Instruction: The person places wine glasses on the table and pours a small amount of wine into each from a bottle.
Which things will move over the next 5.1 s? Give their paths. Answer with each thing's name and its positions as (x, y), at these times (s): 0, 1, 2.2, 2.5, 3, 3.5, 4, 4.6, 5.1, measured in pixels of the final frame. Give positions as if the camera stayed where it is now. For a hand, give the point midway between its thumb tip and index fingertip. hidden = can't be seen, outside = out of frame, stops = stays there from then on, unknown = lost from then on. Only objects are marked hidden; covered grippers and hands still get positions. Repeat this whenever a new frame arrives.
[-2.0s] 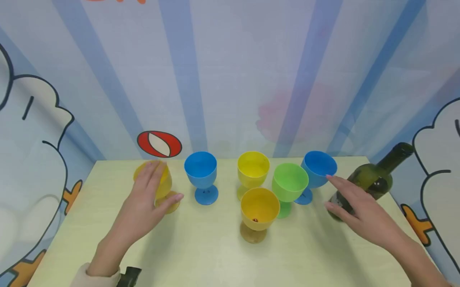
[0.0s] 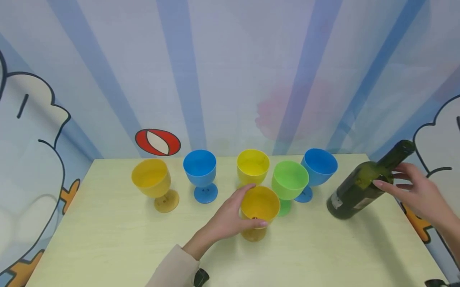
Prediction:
dark green wine bottle: (367, 182) (367, 182) (367, 182) (366, 181) (366, 181) (365, 182) (361, 188) (354, 194) (346, 204)
right hand: (372, 169) (363, 171) (360, 170) (362, 174) (358, 174) (355, 174) (352, 181) (344, 184) (333, 196)

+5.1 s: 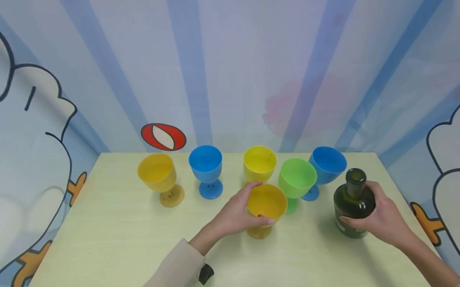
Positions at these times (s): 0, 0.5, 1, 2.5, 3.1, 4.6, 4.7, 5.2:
dark green wine bottle: (354, 204) (353, 205) (346, 207) (348, 215) (354, 209) (358, 205) stops
right hand: (341, 195) (337, 197) (331, 201) (318, 206) (322, 204) (324, 200) stops

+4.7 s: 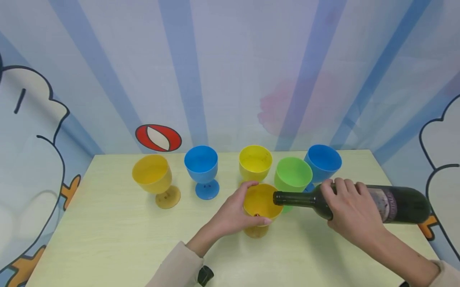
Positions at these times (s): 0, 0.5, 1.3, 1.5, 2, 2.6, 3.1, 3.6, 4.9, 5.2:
dark green wine bottle: (354, 203) (356, 202) (357, 202) (356, 202) (356, 202) (357, 202) (357, 202) (357, 202) (350, 209) (348, 212)

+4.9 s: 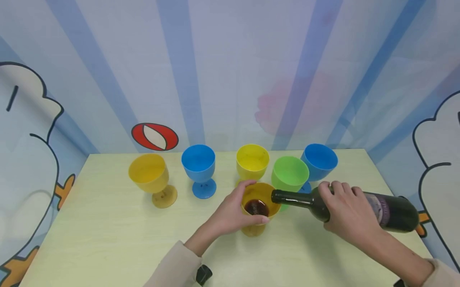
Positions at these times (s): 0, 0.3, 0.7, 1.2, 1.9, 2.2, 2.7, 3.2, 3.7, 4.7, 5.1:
dark green wine bottle: (348, 206) (346, 210) (342, 212) (335, 205) (360, 192) (363, 189) (366, 188) (371, 189) stops
left hand: (259, 194) (259, 194) (258, 194) (258, 194) (258, 194) (258, 194) (258, 194) (258, 193) (260, 191) (309, 180) (326, 165)
right hand: (316, 202) (316, 204) (314, 207) (319, 201) (348, 177) (353, 176) (357, 177) (362, 179) stops

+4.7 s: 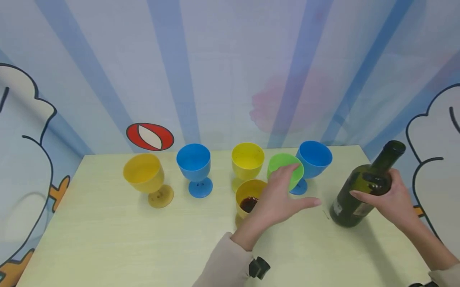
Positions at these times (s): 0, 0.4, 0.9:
left hand: (303, 177) (321, 162) unknown

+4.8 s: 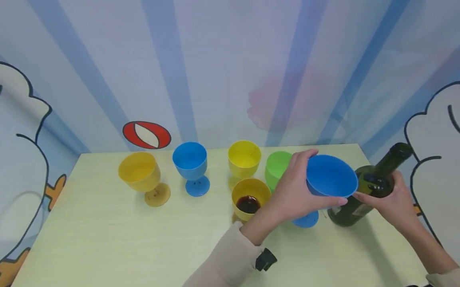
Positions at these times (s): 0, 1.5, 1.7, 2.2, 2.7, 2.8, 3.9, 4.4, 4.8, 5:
dark green wine bottle: (368, 187) (361, 188) (361, 189) (357, 190) (354, 190) (353, 192) (374, 190) (380, 188) stops
blue plastic goblet: (326, 187) (297, 205) stops
left hand: (322, 170) (294, 190) unknown
right hand: (359, 177) (353, 179) (353, 179) (348, 180) (341, 185) (340, 186) (346, 188) (349, 186) stops

